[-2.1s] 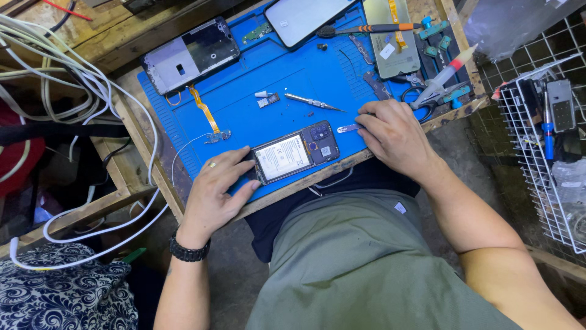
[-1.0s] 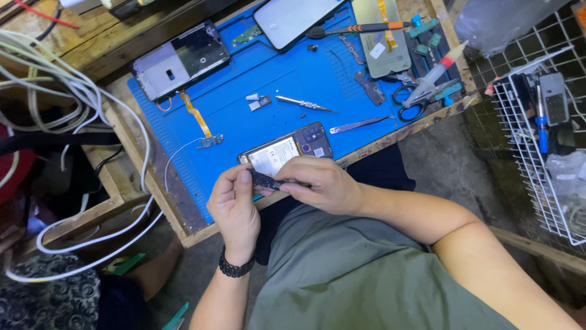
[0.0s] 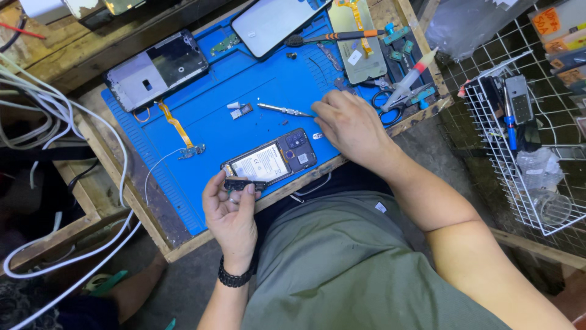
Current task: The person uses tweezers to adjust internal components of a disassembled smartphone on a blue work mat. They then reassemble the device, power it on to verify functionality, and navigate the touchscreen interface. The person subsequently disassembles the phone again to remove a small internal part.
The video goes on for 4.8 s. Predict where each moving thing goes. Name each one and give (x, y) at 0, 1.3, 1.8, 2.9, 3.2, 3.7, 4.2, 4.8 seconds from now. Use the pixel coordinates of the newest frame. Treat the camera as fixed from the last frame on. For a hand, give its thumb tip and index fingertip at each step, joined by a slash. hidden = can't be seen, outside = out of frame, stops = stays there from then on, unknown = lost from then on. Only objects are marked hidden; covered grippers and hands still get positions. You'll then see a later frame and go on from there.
metal tweezers: (320, 136) (290, 164) (289, 176) (295, 196) (298, 199) (295, 192) (302, 204) (302, 211)
left hand: (249, 188)/(224, 170) (252, 185)/(228, 171) (255, 186)/(233, 173) (255, 187)/(236, 175) stops
right hand: (317, 124)/(315, 110) (278, 174)/(278, 161) (276, 182)/(277, 171) (274, 193)/(280, 185) (274, 193)/(280, 187) (275, 191)/(281, 182) (276, 194)/(280, 191) (276, 199)/(281, 195)

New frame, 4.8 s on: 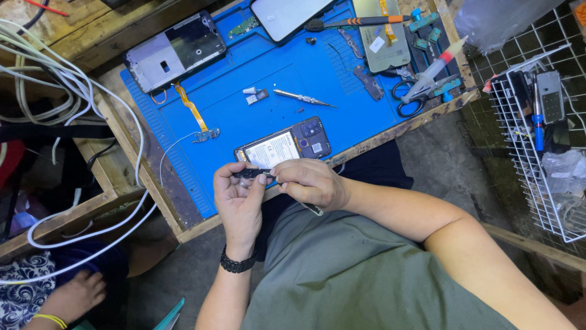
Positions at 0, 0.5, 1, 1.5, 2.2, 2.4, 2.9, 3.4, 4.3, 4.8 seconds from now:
small black phone speaker cover: (253, 173) (256, 172) (257, 172) (255, 172) (256, 174) (256, 175) (256, 176) (257, 177) (262, 179) (262, 181)
metal tweezers: (305, 202) (312, 177) (313, 178) (309, 185) (313, 206) (313, 209) (314, 213) (315, 215) (311, 191) (314, 215)
left hand: (262, 177)/(242, 165) (263, 175)/(244, 165) (265, 176)/(245, 165) (270, 177)/(245, 162) (272, 180)/(245, 163) (272, 180)/(246, 163) (273, 181)/(246, 164) (273, 182)/(248, 166) (271, 185)/(254, 172) (272, 184)/(254, 172)
right hand: (281, 189)/(286, 186) (294, 179)/(299, 170) (297, 179)/(301, 171) (292, 183)/(299, 176) (291, 191)/(300, 190) (291, 191)/(300, 190) (290, 192)/(302, 194) (293, 193)/(303, 194) (292, 189)/(299, 182) (291, 198)/(296, 196)

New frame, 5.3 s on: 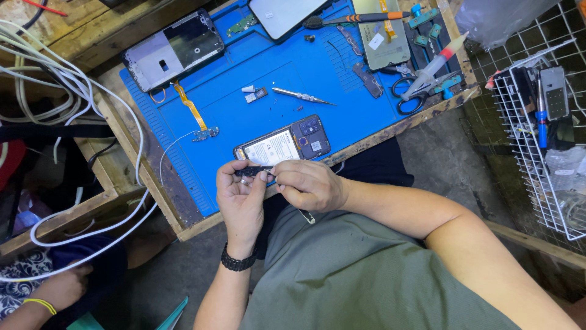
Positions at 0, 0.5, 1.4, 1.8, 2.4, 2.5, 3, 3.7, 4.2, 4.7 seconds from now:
small black phone speaker cover: (253, 171) (255, 170) (250, 173) (222, 177) (219, 170) (218, 172) (244, 169) stops
metal tweezers: (301, 210) (308, 195) (320, 166) (339, 153) (283, 166) (284, 159) (287, 156) stops
left hand: (263, 174)/(245, 162) (264, 174)/(247, 162) (254, 174)/(238, 163) (225, 183)/(218, 186) (218, 175)/(205, 162) (223, 172)/(211, 166) (245, 189)/(245, 182) (239, 183)/(235, 164) (239, 174)/(233, 152) (243, 176)/(237, 152)
right hand: (279, 185)/(288, 188) (286, 185)/(290, 179) (302, 170)/(306, 161) (324, 161)/(322, 157) (280, 173)/(266, 164) (278, 167)/(267, 157) (282, 163)/(271, 154) (285, 165)/(276, 155) stops

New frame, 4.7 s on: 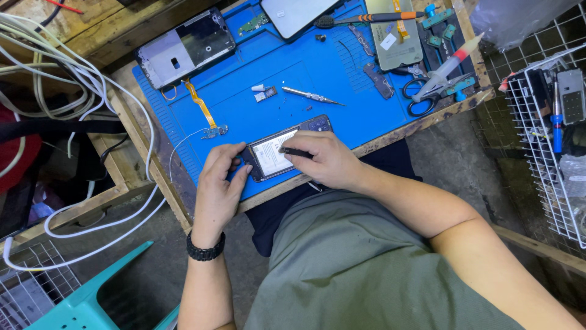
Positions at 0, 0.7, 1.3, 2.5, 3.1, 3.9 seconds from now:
opened smartphone with white battery: (289, 148) (289, 148) (290, 150) (287, 136) (282, 149) (274, 156)
metal tweezers: (297, 152) (296, 153) (319, 145) (331, 127) (332, 117) (293, 155)
left hand: (249, 169)/(245, 144) (253, 171)/(245, 149) (259, 180)/(251, 154) (243, 156)/(239, 148) (249, 172)/(240, 165) (247, 178)/(237, 169)
right hand: (291, 158)/(283, 148) (290, 160)/(281, 150) (310, 150)/(303, 141) (333, 133)/(328, 116) (321, 125)/(321, 114) (294, 165)/(280, 127)

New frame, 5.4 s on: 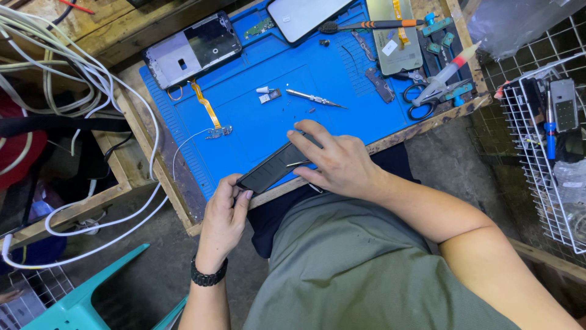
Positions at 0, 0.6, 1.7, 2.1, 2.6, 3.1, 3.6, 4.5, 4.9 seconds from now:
opened smartphone with white battery: (277, 164) (277, 166) (279, 160) (279, 162) (278, 163) (278, 164) (279, 165) (293, 181) (295, 182)
metal tweezers: (299, 163) (299, 165) (315, 147) (322, 152) (324, 145) (325, 147) (323, 154) (361, 187) (359, 190)
left hand: (248, 191)/(243, 178) (247, 192)/(244, 185) (245, 190)/(242, 184) (244, 190)/(241, 184) (245, 190)/(241, 184) (244, 191)/(240, 185) (243, 193)/(240, 187) (248, 204)/(251, 196) (250, 207)/(253, 199)
right hand: (300, 176)/(291, 133) (301, 176)/(290, 135) (307, 153)/(301, 119) (324, 162)/(304, 118) (319, 150)/(304, 121) (317, 152)/(305, 122) (317, 163)/(304, 125) (344, 185)/(328, 174) (343, 189)/(328, 178)

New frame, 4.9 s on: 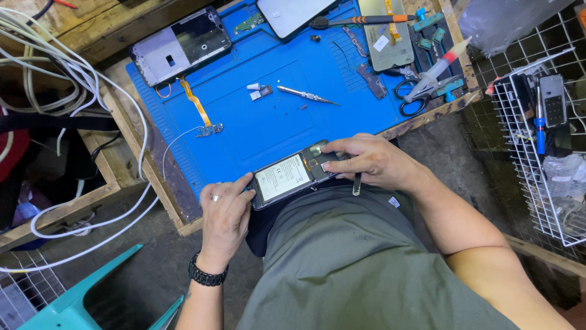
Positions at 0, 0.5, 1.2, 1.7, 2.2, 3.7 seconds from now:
opened smartphone with white battery: (292, 174) (291, 174) (294, 175) (294, 175) (291, 166) (290, 161)
small black phone speaker cover: (255, 192) (257, 193) (259, 193) (259, 193) (257, 186) (234, 175)
left hand: (247, 201)/(250, 193) (269, 215)/(254, 196) (271, 214)/(258, 197) (269, 212)/(256, 197) (264, 204)/(244, 171) (222, 176)/(222, 177)
right hand: (341, 181)/(326, 169) (341, 176)/(325, 169) (345, 176)/(327, 170) (340, 183)/(326, 169) (336, 171)/(323, 156) (337, 169)/(326, 153)

